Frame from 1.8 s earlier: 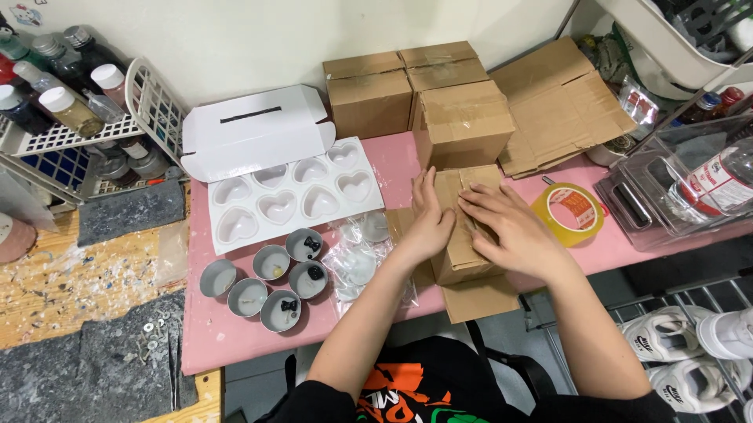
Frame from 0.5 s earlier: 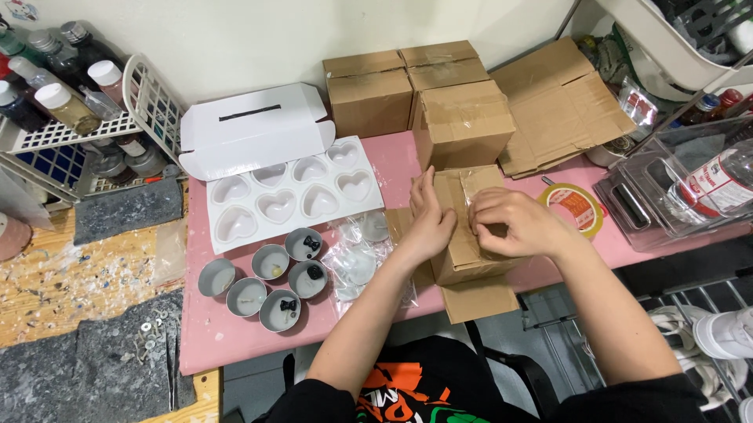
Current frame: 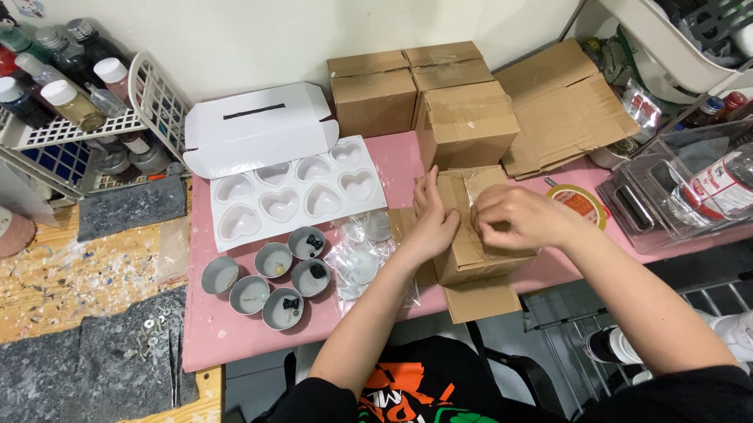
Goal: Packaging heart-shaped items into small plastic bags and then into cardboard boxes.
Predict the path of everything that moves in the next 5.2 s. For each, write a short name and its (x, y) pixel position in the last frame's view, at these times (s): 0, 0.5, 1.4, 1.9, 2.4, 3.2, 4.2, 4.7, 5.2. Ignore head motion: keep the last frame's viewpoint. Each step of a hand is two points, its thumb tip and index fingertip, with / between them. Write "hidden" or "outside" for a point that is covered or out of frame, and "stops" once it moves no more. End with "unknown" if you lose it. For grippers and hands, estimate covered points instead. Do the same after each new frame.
small brown cardboard box: (475, 233) (482, 231) (529, 218) (513, 223) (524, 231) (504, 238) (497, 238) stops
left hand: (455, 211)/(430, 168) (460, 201)/(425, 177) (445, 239)/(461, 209) (479, 240)/(472, 200) (503, 238)/(504, 213) (518, 207)/(521, 211) (522, 208)/(510, 204) (519, 201)/(499, 198) (491, 204)/(482, 205)
right hand: (482, 233)/(492, 232) (506, 205)/(515, 168) (503, 290)/(510, 276) (511, 226)/(524, 169) (554, 232)/(556, 205) (524, 222)/(547, 197) (520, 220)/(535, 198) stops

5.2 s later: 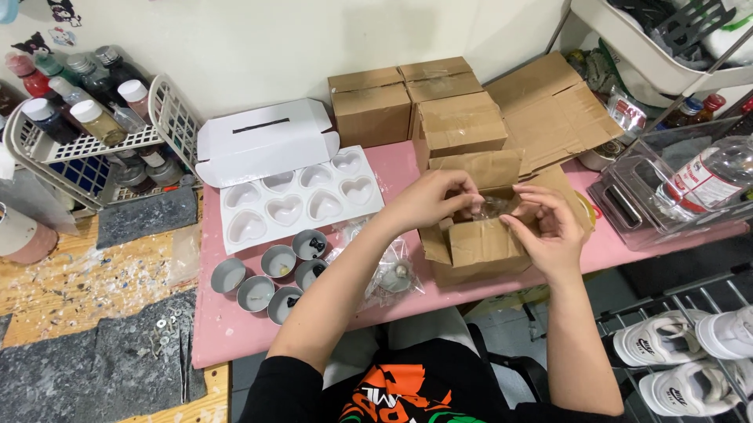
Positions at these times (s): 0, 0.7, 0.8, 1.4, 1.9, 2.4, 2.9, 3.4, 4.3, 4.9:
small brown cardboard box: (485, 233) (486, 224) (487, 224) (483, 232) (479, 230) (461, 226) (458, 219) (465, 230) (459, 228) (464, 216)
small plastic bag with pale item: (361, 263) (361, 263) (361, 263) (361, 263) (361, 263) (361, 263) (366, 268) (388, 196) (430, 226) (430, 226)
left hand: (479, 200)/(472, 203) (458, 263)/(470, 250) (452, 272)/(474, 263) (459, 282)/(472, 267) (450, 282)/(467, 265) (450, 280)/(461, 256) (450, 278)/(460, 254) (448, 277)/(462, 258) (449, 271)/(461, 252) (460, 272)/(460, 248)
right hand: (506, 218)/(524, 196) (566, 251)/(571, 219) (608, 231)/(586, 212) (450, 248)/(474, 243) (458, 246)/(469, 241) (363, 260)/(336, 230) (364, 263)/(350, 248) (403, 189)/(391, 174) (418, 197)/(411, 182) (355, 275)/(344, 258)

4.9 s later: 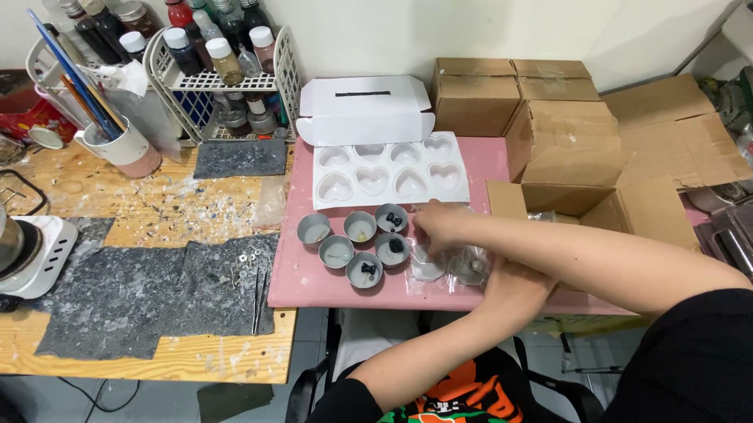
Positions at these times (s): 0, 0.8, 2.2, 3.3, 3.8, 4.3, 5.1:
small brown cardboard box: (571, 223) (576, 234) (569, 222) (571, 230) (582, 227) (593, 231) (582, 233)
small plastic bag with pale item: (427, 263) (479, 197) (544, 222) (544, 222) (544, 222) hidden hidden
gray candle tin with black decoration: (392, 249) (392, 249) (392, 251) (585, 235) (585, 235) hidden hidden
left hand: (552, 278)/(557, 255) (549, 280)/(570, 262) (555, 269)/(550, 252) (553, 285)/(567, 254) (557, 246)/(547, 218) (564, 252)/(531, 201) (553, 210)/(566, 197)
right hand: (435, 257)/(425, 238) (503, 177)/(490, 172) (404, 271)/(393, 232) (594, 238)/(610, 192) (654, 262)/(682, 221) (608, 257)/(614, 235) (633, 253)/(628, 242)

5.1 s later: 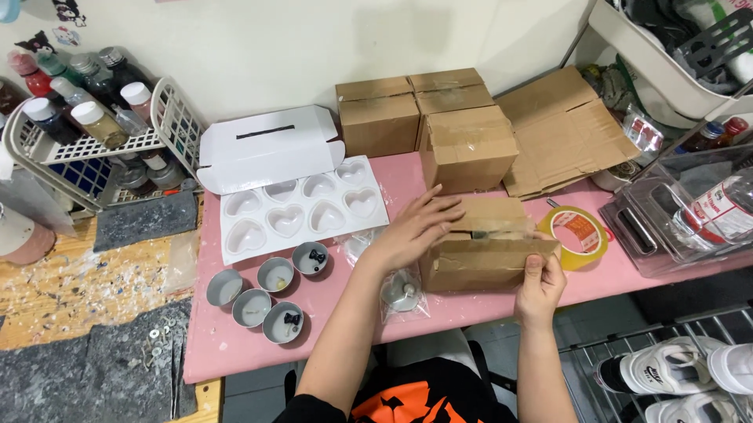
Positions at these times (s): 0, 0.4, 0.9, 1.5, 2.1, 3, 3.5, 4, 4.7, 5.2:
small brown cardboard box: (482, 244) (473, 245) (468, 247) (474, 245) (467, 248) stops
left hand: (448, 229)/(460, 212) (463, 248)/(452, 206) (461, 252)/(450, 201) (456, 251)/(445, 197) (468, 236)/(441, 201) (452, 220)/(439, 200) stops
right hand: (531, 256)/(528, 243) (518, 251)/(539, 243) (498, 255)/(483, 228) (461, 250)/(452, 217) (479, 249)/(475, 222) (490, 242)/(485, 225) (506, 240)/(497, 224) stops

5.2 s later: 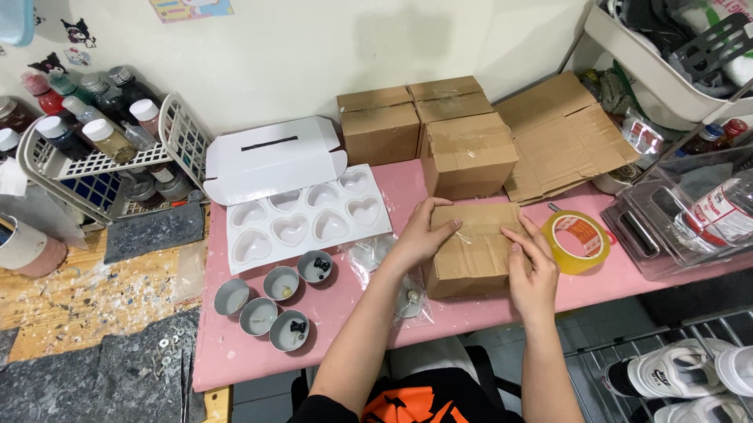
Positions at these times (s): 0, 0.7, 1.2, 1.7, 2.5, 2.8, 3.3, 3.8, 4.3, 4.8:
small brown cardboard box: (473, 249) (476, 247) (476, 236) (458, 222) (409, 203) (389, 191) (382, 192) (392, 174) (396, 170) (404, 164)
white heart-shaped silicone mold: (308, 220) (308, 220) (308, 220) (308, 220) (305, 224) (289, 226) (279, 228) stops
left hand: (460, 221)/(448, 204) (460, 225)/(438, 201) (441, 205)/(433, 186) (404, 192)/(405, 166) (232, 235)/(215, 235) (210, 236)/(198, 242) (364, 219)/(348, 183) (373, 199)/(360, 166) (407, 203)/(406, 163) (465, 236)/(450, 205)
right hand: (515, 248)/(505, 230) (501, 275)/(517, 238) (478, 285)/(538, 219) (472, 262)/(523, 198) (433, 231)/(473, 166) (413, 214)/(447, 152) (404, 215)/(430, 160) (442, 181)/(461, 166) (447, 182)/(457, 155) (486, 186)/(496, 169)

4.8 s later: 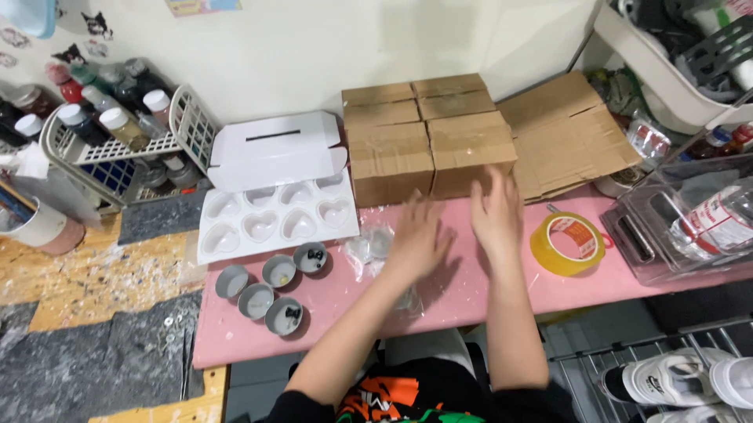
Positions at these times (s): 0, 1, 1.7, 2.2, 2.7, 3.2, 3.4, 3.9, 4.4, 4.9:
flattened brown cardboard box: (565, 136) (569, 130) (552, 107) (594, 93) (521, 95) (515, 78) (515, 83) (475, 117) (382, 149) (269, 155)
flattened brown cardboard box: hidden hidden hidden hidden (539, 116) (552, 111) (561, 118) (590, 132) (615, 140) (596, 137)
left hand: (454, 233)/(441, 202) (425, 270)/(431, 242) (478, 220)/(478, 177) (450, 184)/(459, 150) (524, 177)/(498, 115) (500, 165)/(484, 116) (487, 178)/(478, 122) (458, 231)/(447, 185) (364, 245)/(380, 235) (277, 243)/(298, 235)
right hand: (477, 185)/(489, 167) (561, 160)/(573, 154) (521, 165)/(543, 149) (568, 157)/(596, 150) (497, 169)/(525, 143) (608, 172)/(549, 125) (591, 153)/(571, 152) (671, 209)/(639, 181) (660, 231)/(595, 193) (649, 205)/(643, 171)

